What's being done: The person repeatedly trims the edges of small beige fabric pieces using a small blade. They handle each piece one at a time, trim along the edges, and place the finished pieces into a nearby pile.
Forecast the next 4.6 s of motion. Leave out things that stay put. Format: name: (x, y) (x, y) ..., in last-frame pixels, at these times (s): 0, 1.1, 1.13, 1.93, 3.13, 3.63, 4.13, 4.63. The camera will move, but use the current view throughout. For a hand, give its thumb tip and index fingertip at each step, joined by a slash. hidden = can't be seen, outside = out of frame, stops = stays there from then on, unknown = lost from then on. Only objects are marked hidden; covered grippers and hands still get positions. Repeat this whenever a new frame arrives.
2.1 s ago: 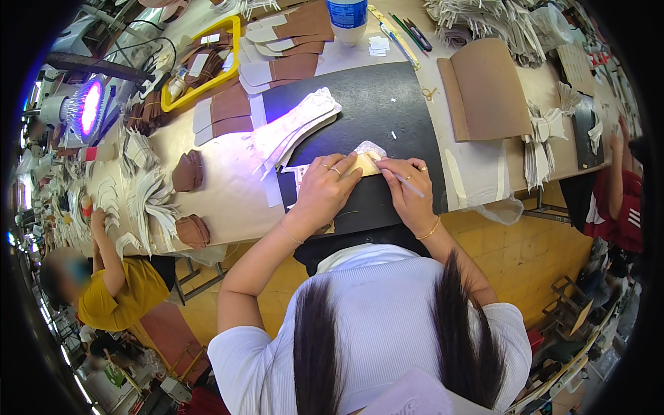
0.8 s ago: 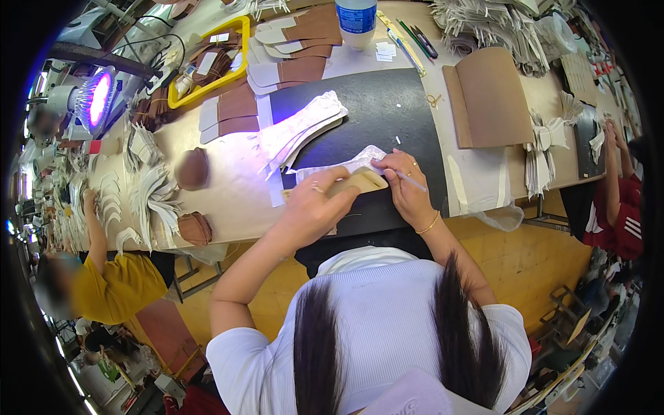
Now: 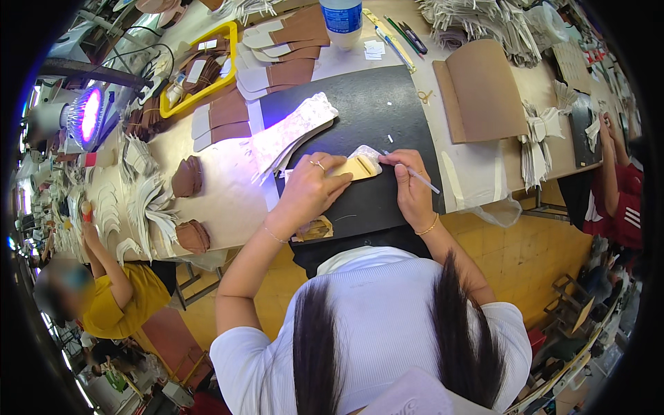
yellow slotted card template: (340, 171) (339, 175) (339, 175) (341, 165) (302, 155) (246, 175) (321, 163) (292, 124)
thin translucent pen-like tool: (413, 173) (392, 181) (393, 180) (412, 183) (389, 196) (391, 195) (401, 168) (414, 170)
beige fabric piece: (342, 167) (342, 172) (342, 172) (339, 172) hidden (268, 173) (338, 183) (331, 182)
beige fabric piece: hidden hidden hidden hidden hidden (328, 171) (346, 163) (342, 162)
left hand: (345, 185)/(347, 177) (350, 189)/(354, 179) (350, 189)/(354, 179) (345, 173)/(335, 162) (307, 166)/(296, 140) (252, 178)/(240, 148) (333, 174)/(328, 149) (306, 135)/(296, 112)
right hand: (396, 163)/(388, 156) (375, 174)/(375, 171) (375, 175)/(376, 172) (395, 174)/(390, 162) (371, 178)/(368, 164) (372, 177)/(367, 166) (366, 171)/(373, 153) (386, 162)/(391, 150)

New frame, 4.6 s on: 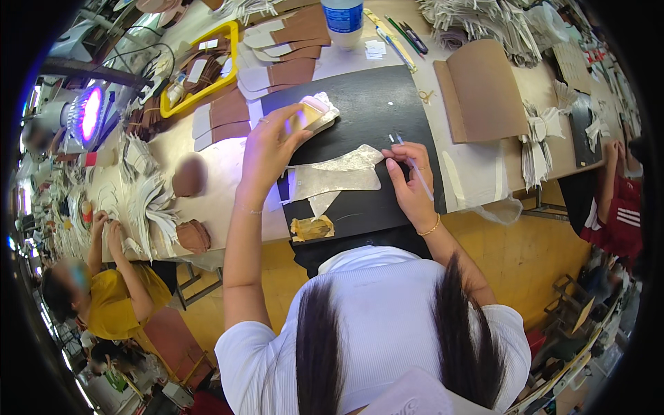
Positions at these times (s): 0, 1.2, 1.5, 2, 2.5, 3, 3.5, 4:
yellow slotted card template: (296, 122) (344, 179) (341, 179) (342, 180) (306, 163) (330, 158) (339, 168) (336, 169)
thin translucent pen-like tool: (416, 170) (406, 189) (393, 189) (405, 189) (405, 179) (412, 171) (412, 174) (396, 174)
left hand: (309, 134)/(300, 111) (346, 192)/(357, 180) (343, 193)/(357, 180) (350, 192)/(356, 182) (314, 180)/(309, 167) (334, 167)/(331, 156) (347, 180)/(347, 170) (347, 180)/(348, 171)
right hand: (389, 161)/(394, 150) (385, 177)/(383, 172) (375, 181)/(376, 178) (380, 178)/(381, 173) (383, 167)/(375, 163) (395, 160)/(388, 157) (389, 163)/(384, 160) (373, 167)/(373, 162)

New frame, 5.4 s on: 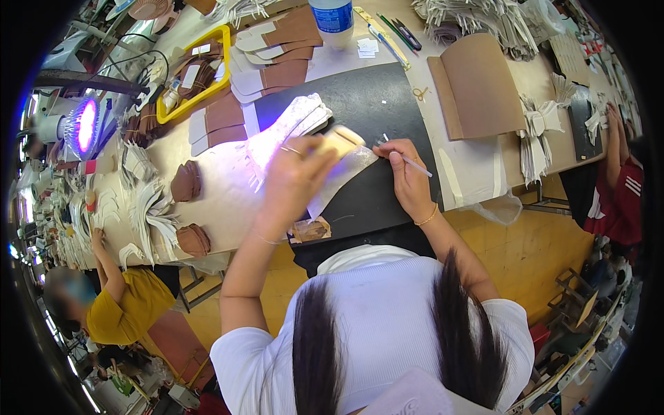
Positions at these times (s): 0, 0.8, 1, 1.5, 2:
yellow slotted card template: (327, 151) (344, 169) (343, 169) (345, 170) (340, 174)
thin translucent pen-like tool: (409, 161) (402, 164) (391, 162) (399, 157) (392, 150)
left hand: (333, 163)/(329, 154) (355, 177)/(356, 167) (355, 176)/(355, 167) (356, 176)/(355, 167) (347, 179)/(344, 171)
right hand: (389, 153)/(384, 149) (381, 157)/(376, 154) (371, 161)/(371, 155) (379, 159)/(378, 154) (392, 150)/(381, 134)

